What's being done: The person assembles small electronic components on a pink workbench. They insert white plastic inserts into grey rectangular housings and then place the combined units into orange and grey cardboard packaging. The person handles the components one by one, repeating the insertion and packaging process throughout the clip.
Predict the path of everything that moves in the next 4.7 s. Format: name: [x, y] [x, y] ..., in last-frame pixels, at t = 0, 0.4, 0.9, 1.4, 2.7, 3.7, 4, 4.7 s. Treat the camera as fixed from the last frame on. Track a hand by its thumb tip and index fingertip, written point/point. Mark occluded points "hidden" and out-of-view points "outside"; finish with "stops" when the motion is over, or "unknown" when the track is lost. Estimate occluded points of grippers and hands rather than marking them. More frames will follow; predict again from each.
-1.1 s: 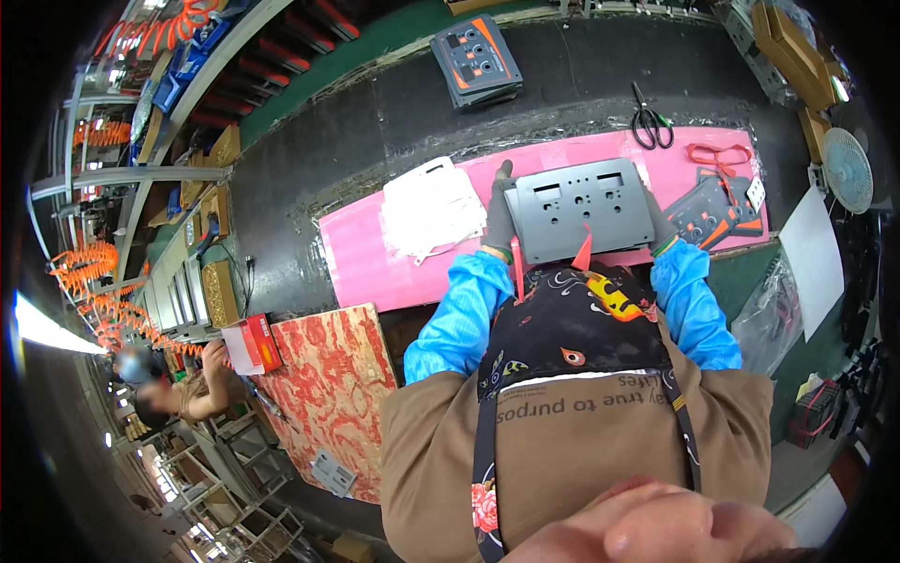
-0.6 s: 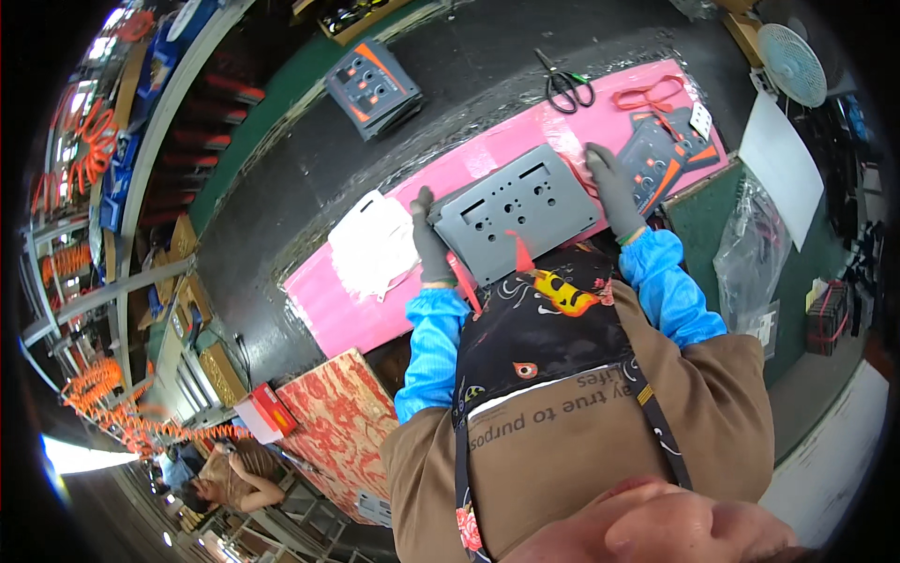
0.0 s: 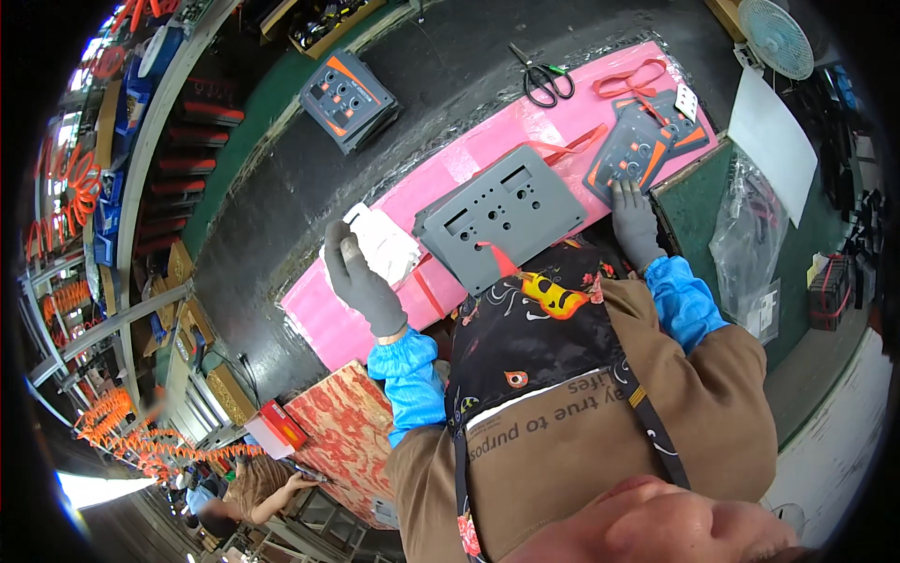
grey and orange faceplate sticker with white backing: [626, 156] [617, 124] [585, 88] [488, 74] [420, 112] [405, 121] [407, 126] [405, 134]
left hand: [345, 243]/[337, 224] [369, 220]/[363, 196] [480, 160]/[462, 114] [412, 90]/[388, 91] [442, 151]/[464, 150] [451, 163]/[462, 159] [448, 165]/[461, 162] [461, 166]/[471, 168]
right hand: [614, 210]/[616, 180] [600, 164]/[606, 142] [657, 96]/[651, 70] [548, 102]/[525, 59] [485, 159]/[452, 111] [483, 179]/[448, 119] [484, 182]/[448, 124] [491, 186]/[450, 131]

